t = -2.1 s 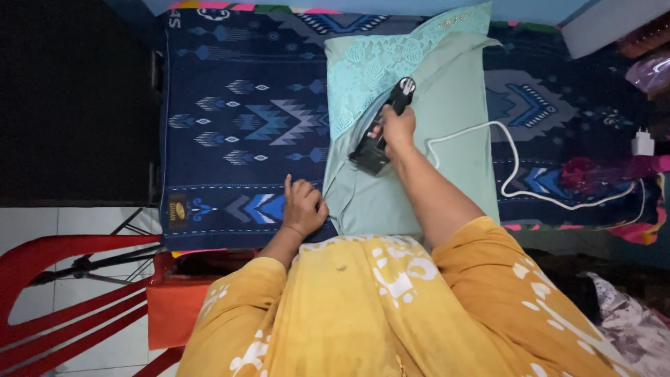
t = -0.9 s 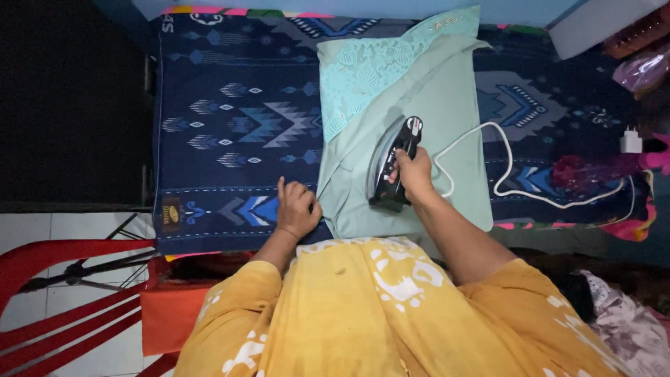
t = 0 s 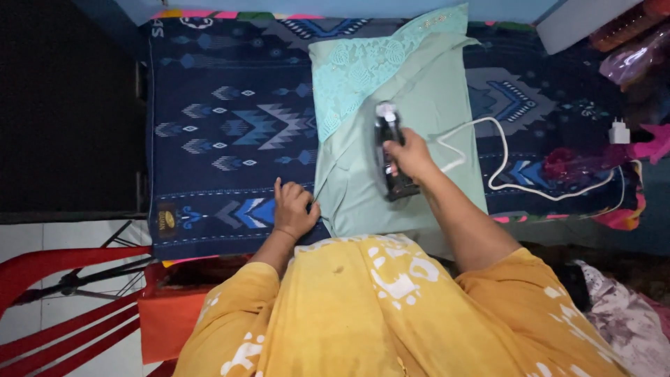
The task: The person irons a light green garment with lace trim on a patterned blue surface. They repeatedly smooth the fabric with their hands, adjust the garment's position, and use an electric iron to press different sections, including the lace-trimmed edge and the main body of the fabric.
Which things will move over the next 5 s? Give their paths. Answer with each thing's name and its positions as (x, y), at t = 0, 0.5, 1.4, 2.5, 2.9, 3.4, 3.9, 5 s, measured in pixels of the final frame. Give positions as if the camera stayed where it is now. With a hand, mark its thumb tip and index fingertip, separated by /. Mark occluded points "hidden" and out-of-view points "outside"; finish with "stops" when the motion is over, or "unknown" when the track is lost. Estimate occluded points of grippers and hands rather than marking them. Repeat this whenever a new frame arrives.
black electric iron: (392, 152) (348, 165) (379, 163) (399, 140) (385, 124) (420, 108) (411, 109) (416, 104)
right hand: (386, 142)/(392, 139) (350, 161)/(351, 150) (383, 157)/(386, 155) (404, 122)/(407, 125) (386, 105)/(388, 109) (428, 86)/(431, 90) (417, 90)/(419, 95) (423, 85)/(424, 91)

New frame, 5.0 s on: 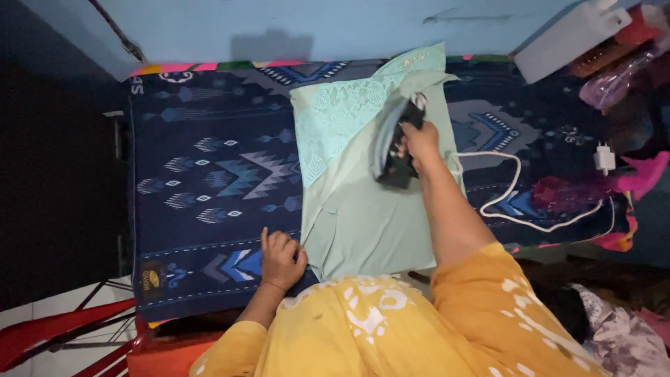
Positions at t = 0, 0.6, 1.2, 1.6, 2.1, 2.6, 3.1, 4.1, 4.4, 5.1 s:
black electric iron: (399, 142) (422, 132) (444, 208) (369, 237) (470, 214) (453, 186) (466, 197) (538, 94) (542, 99) (539, 155)
left hand: (303, 250)/(295, 253) (303, 249)/(296, 252) (302, 248)/(294, 250) (302, 248)/(294, 250) (302, 247)/(295, 249) (301, 248)/(294, 251) (302, 249)/(295, 250) (309, 241)/(294, 221) stops
right hand: (404, 125)/(406, 128) (426, 114)/(432, 117) (447, 191)/(449, 192) (365, 228)/(371, 213) (472, 201)/(488, 198) (451, 177)/(460, 172) (468, 189)/(475, 187) (526, 104)/(535, 101) (532, 123)/(542, 122) (504, 173)/(515, 172)

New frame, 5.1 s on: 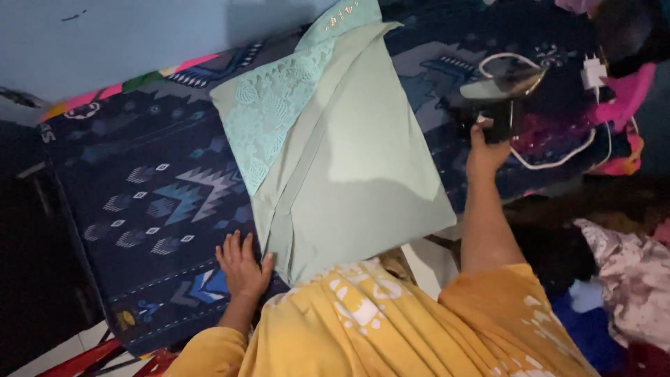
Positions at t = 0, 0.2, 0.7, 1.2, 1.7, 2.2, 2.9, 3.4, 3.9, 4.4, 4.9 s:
light green garment with lace trim: (330, 153) (330, 153) (330, 153) (330, 153) (341, 169) (332, 155) (330, 160) (326, 150) stops
left hand: (271, 253)/(250, 235) (271, 253)/(249, 234) (287, 300)/(288, 305) (313, 287)/(305, 296) (321, 304)/(322, 298) (265, 248)/(262, 234) (305, 248)/(301, 208) (293, 216)/(287, 201) (302, 221)/(290, 196) (272, 197)/(270, 195) (288, 191)/(258, 175)
right hand: (473, 125)/(485, 121) (470, 128)/(497, 120) (470, 224)/(471, 222) (417, 241)/(428, 222) (455, 254)/(460, 233) (445, 177)/(456, 166) (438, 227)/(447, 222) (415, 79)/(421, 65) (390, 95)/(413, 74) (404, 168)/(417, 145) (333, 59)/(347, 33)

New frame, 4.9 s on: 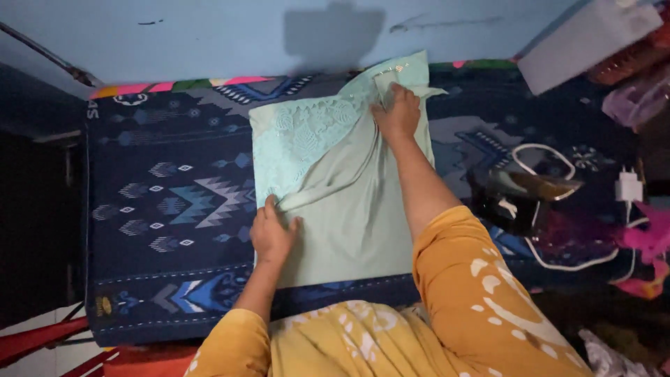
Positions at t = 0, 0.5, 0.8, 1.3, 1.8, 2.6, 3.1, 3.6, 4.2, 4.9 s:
left hand: (296, 220)/(271, 197) (289, 204)/(288, 196) (270, 190)/(267, 189) (272, 182)/(271, 189) (283, 186)/(272, 173) (327, 172)/(321, 167) (337, 164)/(339, 140) (332, 119)/(324, 98) (333, 207)/(325, 175) (290, 281)/(291, 256)
right hand: (373, 106)/(393, 85) (424, 67)/(426, 60) (426, 72)/(425, 65) (400, 93)/(405, 94) (389, 113)/(390, 108) (384, 113)/(381, 109) (380, 145)/(386, 126) (375, 142)/(383, 121) (382, 189)/(393, 160) (421, 219)/(441, 205)

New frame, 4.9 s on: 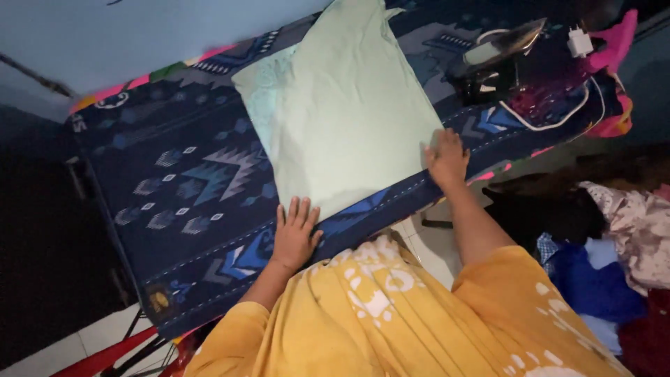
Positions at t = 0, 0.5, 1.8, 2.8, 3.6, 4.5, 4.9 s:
black electric iron: (492, 67) (492, 67) (517, 85) (347, 194) (348, 204) (313, 229) (311, 230)
left hand: (323, 233)/(319, 207) (313, 229)/(314, 215) (306, 244)/(298, 224) (273, 236)/(253, 219) (272, 235)/(253, 220) (256, 239)/(244, 224) (255, 238)/(243, 225)
right hand: (426, 145)/(440, 129) (462, 157)/(464, 158) (484, 105)/(510, 97) (370, 187)/(363, 171) (376, 192)/(370, 181) (341, 211)/(334, 208) (339, 209)/(331, 206)

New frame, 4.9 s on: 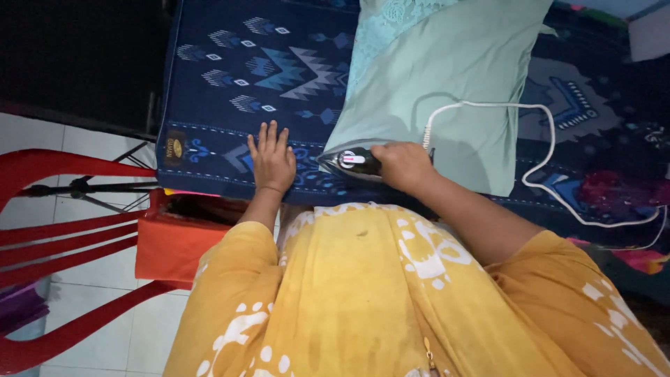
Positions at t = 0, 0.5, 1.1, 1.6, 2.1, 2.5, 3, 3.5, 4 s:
black electric iron: (364, 162) (380, 128) (374, 114) (383, 107) (396, 110) (423, 142) (443, 160) (478, 154) (484, 172)
left hand: (290, 148)/(287, 130) (349, 169)/(345, 140) (356, 177)/(351, 144) stops
right hand: (382, 164)/(377, 157) (392, 128)/(394, 118) (389, 114)/(391, 106) (401, 106)/(401, 100) (414, 105)/(416, 96) (445, 141)/(448, 138) (465, 166)/(470, 157) (502, 154)/(508, 143) (506, 178)/(512, 169)

